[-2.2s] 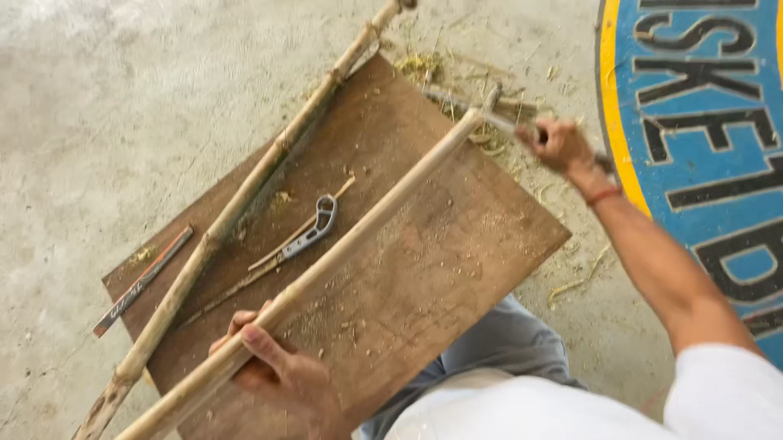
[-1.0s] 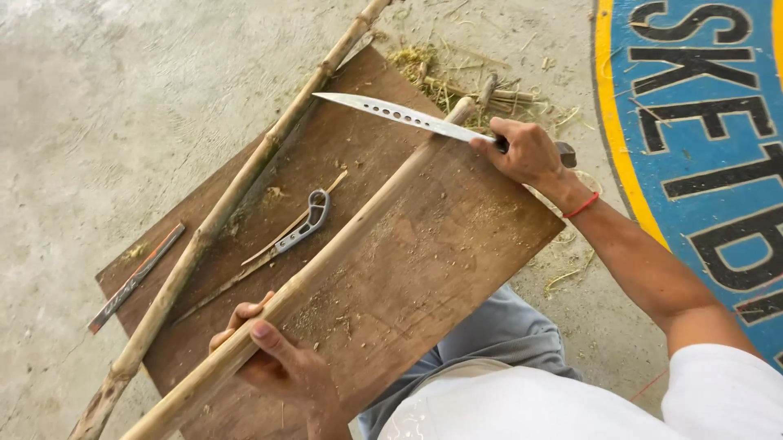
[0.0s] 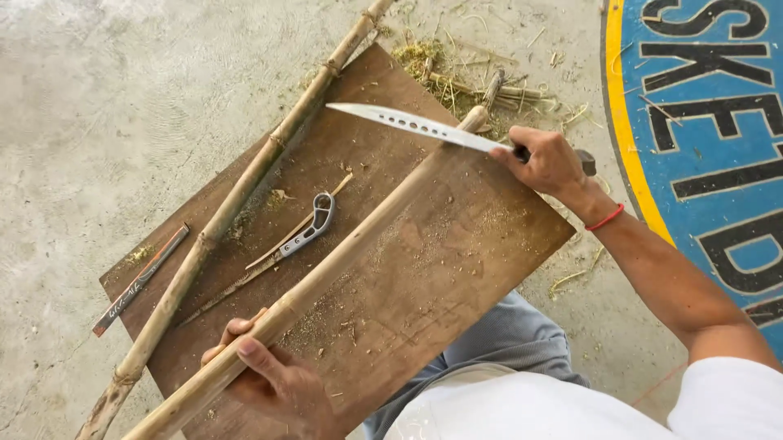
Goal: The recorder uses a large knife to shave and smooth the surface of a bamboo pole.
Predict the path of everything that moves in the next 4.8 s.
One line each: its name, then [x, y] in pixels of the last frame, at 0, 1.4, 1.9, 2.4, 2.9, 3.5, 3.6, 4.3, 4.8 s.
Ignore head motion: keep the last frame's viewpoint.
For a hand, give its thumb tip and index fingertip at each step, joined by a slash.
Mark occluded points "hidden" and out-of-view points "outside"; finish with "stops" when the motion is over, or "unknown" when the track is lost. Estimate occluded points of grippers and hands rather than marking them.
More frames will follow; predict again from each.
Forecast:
pale shaved bamboo pole: [297, 297] [294, 299] [284, 299] [304, 296] [331, 296] [331, 316] [335, 306] [352, 305] [365, 299]
large knife with perforated blade: [462, 138] [466, 118] [470, 105] [518, 108] [466, 141] [484, 117] [474, 120] [480, 137] [471, 129]
left hand: [241, 345]/[234, 341] [249, 335]/[258, 325] [244, 331]/[242, 329] [249, 330]/[230, 342] [251, 369]/[258, 359] [217, 404]/[269, 383] [227, 398]/[273, 375] [269, 384]/[301, 370] [303, 368]/[337, 367]
right hand: [495, 151]/[526, 156] [492, 134]/[517, 145] [488, 138]/[514, 144] [536, 119]/[549, 141] [496, 159]/[524, 162] [509, 133]/[533, 145] [505, 139]/[528, 152] [513, 162]/[538, 159] [511, 157]/[507, 152]

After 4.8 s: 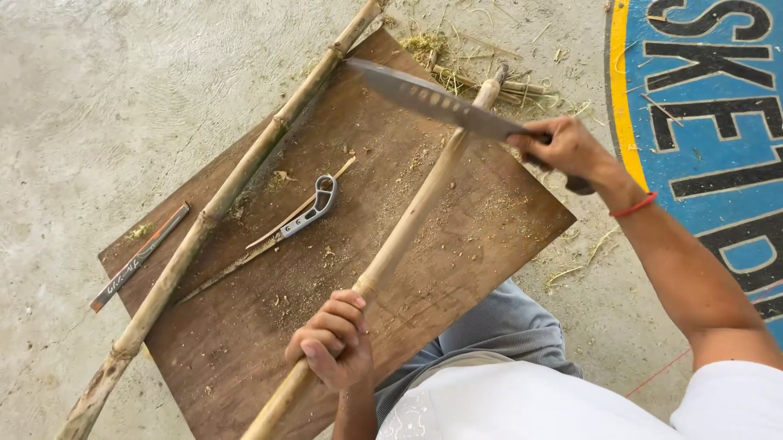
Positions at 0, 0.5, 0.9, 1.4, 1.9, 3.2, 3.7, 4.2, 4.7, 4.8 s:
pale shaved bamboo pole: [368, 281] [366, 282] [351, 289] [331, 281] [342, 280] [351, 278] [360, 292] [355, 279] [360, 281] [361, 284]
large knife with perforated blade: [475, 120] [445, 160] [504, 76] [493, 101] [514, 94] [449, 189] [458, 198] [448, 190] [435, 173] [468, 125]
left hand: [305, 347]/[338, 348] [318, 349]/[345, 344] [303, 352]/[328, 354] [265, 330]/[304, 332] [279, 327]/[317, 327] [296, 322]/[322, 316] [315, 351]/[335, 332] [306, 325]/[327, 320] [319, 327]/[339, 322] [320, 326]/[345, 325]
right hand: [514, 149]/[509, 144] [490, 170]/[507, 174] [530, 96]/[541, 101] [521, 122]/[523, 121] [530, 118]/[540, 130] [501, 216]/[506, 219] [513, 216]/[513, 210] [500, 215]/[501, 210] [486, 191]/[489, 192] [508, 146]/[503, 144]

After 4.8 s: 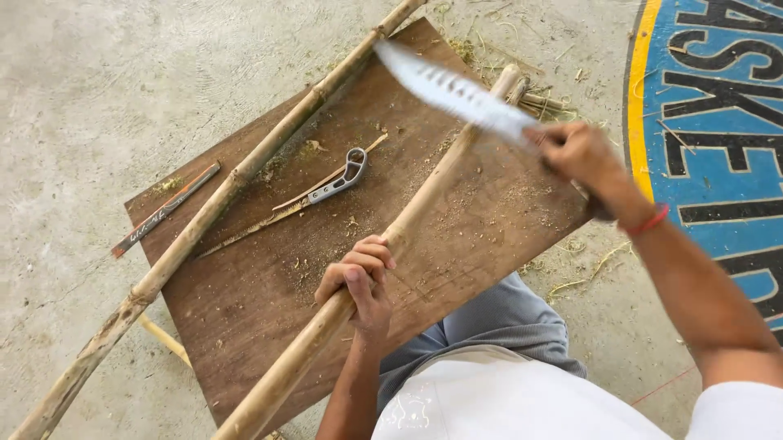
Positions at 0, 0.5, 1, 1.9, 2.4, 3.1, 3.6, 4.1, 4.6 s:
pale shaved bamboo pole: [391, 238] [380, 235] [378, 233] [394, 228] [389, 224] [383, 224] [392, 236] [387, 233] [381, 234]
large knife with perforated blade: [495, 116] [480, 142] [501, 117] [460, 168] [473, 153] [529, 93] [540, 85] [509, 100] [526, 102]
left hand: [349, 272]/[369, 278] [337, 270]/[357, 275] [343, 264]/[360, 272] [393, 267]/[391, 276] [379, 261]/[383, 268] [359, 253]/[371, 266] [394, 283]/[390, 289] [393, 287]/[383, 289] [381, 286]/[374, 289]
right hand: [532, 139]/[526, 138] [533, 164]/[533, 158] [539, 143]/[546, 147] [514, 178]/[519, 182] [525, 174]/[526, 176] [559, 115]/[566, 128] [563, 105]/[571, 121] [545, 123]/[549, 126] [557, 124]/[562, 133]

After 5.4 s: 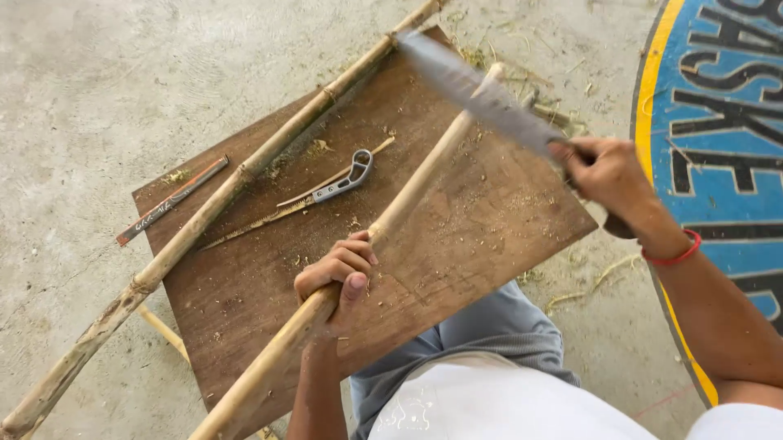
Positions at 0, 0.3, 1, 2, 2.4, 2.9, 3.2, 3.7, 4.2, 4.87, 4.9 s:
pale shaved bamboo pole: [376, 235] [379, 231] [395, 215] [399, 218] [347, 210] [355, 225] [366, 225] [370, 233] [374, 229] stops
large knife with perforated blade: [514, 122] [558, 85] [508, 80] [485, 118] [500, 106] [544, 81] [458, 153] [463, 160] [459, 162] [480, 151] [496, 136]
left hand: [365, 277]/[365, 285] [372, 281]/[365, 287] [405, 270]/[395, 268] [409, 276]/[405, 265] [255, 265]/[282, 263] [268, 282]/[300, 284] [310, 283]/[332, 285] [324, 294]/[340, 296] [343, 297]/[353, 296] [321, 277]/[341, 281] [320, 275]/[341, 279]
right hand: [553, 153]/[552, 155] [577, 112]/[587, 130] [538, 100]/[543, 112] [524, 141]/[528, 140] [533, 133]/[544, 150] [571, 106]/[577, 113] [506, 175]/[515, 182] [510, 183]/[512, 187] [512, 177]/[514, 179] [529, 171]/[533, 171] [538, 164]/[543, 163]

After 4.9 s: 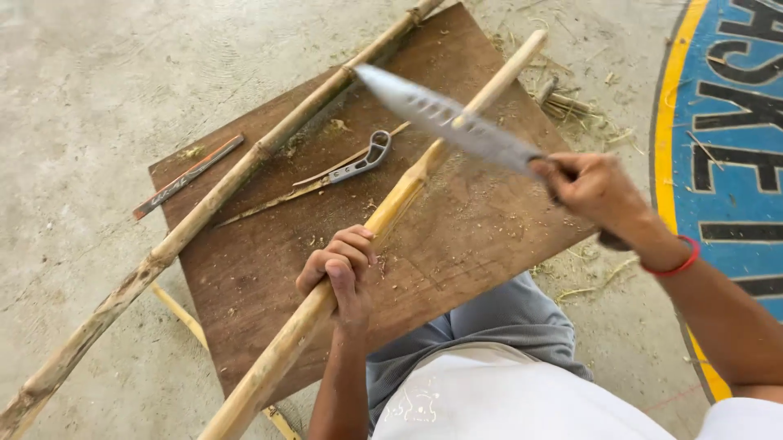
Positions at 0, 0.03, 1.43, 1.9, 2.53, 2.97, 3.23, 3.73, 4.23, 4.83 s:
pale shaved bamboo pole: [384, 215] [384, 216] [378, 214] [384, 218] [342, 216] [373, 208] [371, 206] [376, 207] [370, 206] [371, 212]
large knife with perforated blade: [492, 143] [508, 128] [557, 77] [574, 70] [570, 63] [455, 142] [551, 62] [548, 75] [547, 86] [596, 68]
left hand: [331, 267]/[351, 271] [330, 264]/[351, 269] [336, 276]/[350, 279] [358, 298]/[361, 293] [254, 261]/[287, 270] [301, 241]/[334, 247] [300, 244]/[331, 251] [305, 244]/[337, 251] [294, 244]/[325, 254] [296, 250]/[326, 259]
right hand: [541, 164]/[545, 164] [550, 157]/[555, 156] [581, 100]/[584, 117] [588, 99]/[591, 113] [594, 87]/[605, 108] [503, 162]/[502, 166] [575, 83]/[581, 97] [568, 99]/[575, 117] [573, 107]/[578, 122] [607, 92]/[612, 109]

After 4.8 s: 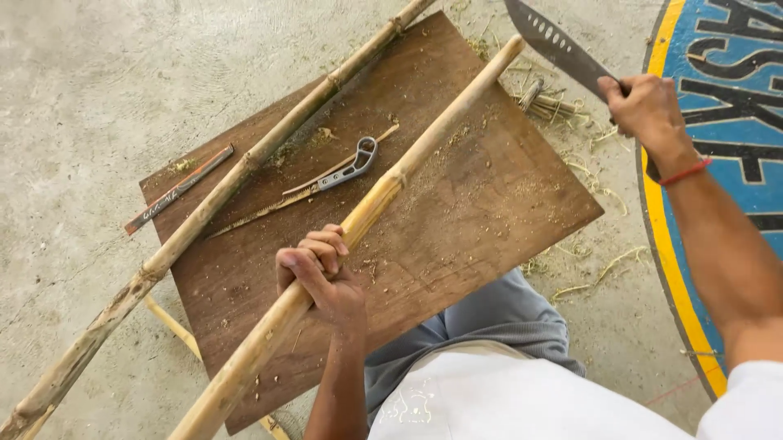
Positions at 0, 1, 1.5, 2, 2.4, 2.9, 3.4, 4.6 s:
pale shaved bamboo pole: [361, 219] [365, 220] [375, 218] [382, 221] [387, 221] [371, 226] [371, 231] [354, 232]
large knife with perforated blade: [580, 65] [528, 89] [455, 105] [459, 103] [427, 132] [443, 123] [498, 69] [497, 66]
left hand: [287, 260]/[319, 267] [289, 262]/[323, 270] [312, 261]/[342, 268] [332, 266]/[354, 271] [336, 272]/[359, 275] [308, 275]/[334, 284] [316, 270]/[342, 278] [284, 281]/[314, 286]
right hand: [592, 87]/[598, 104] [557, 112]/[564, 130] [496, 128]/[497, 137] [492, 123]/[495, 137] [473, 155]/[472, 163] [487, 150]/[486, 159] [523, 88]/[530, 108] [521, 86]/[525, 103]

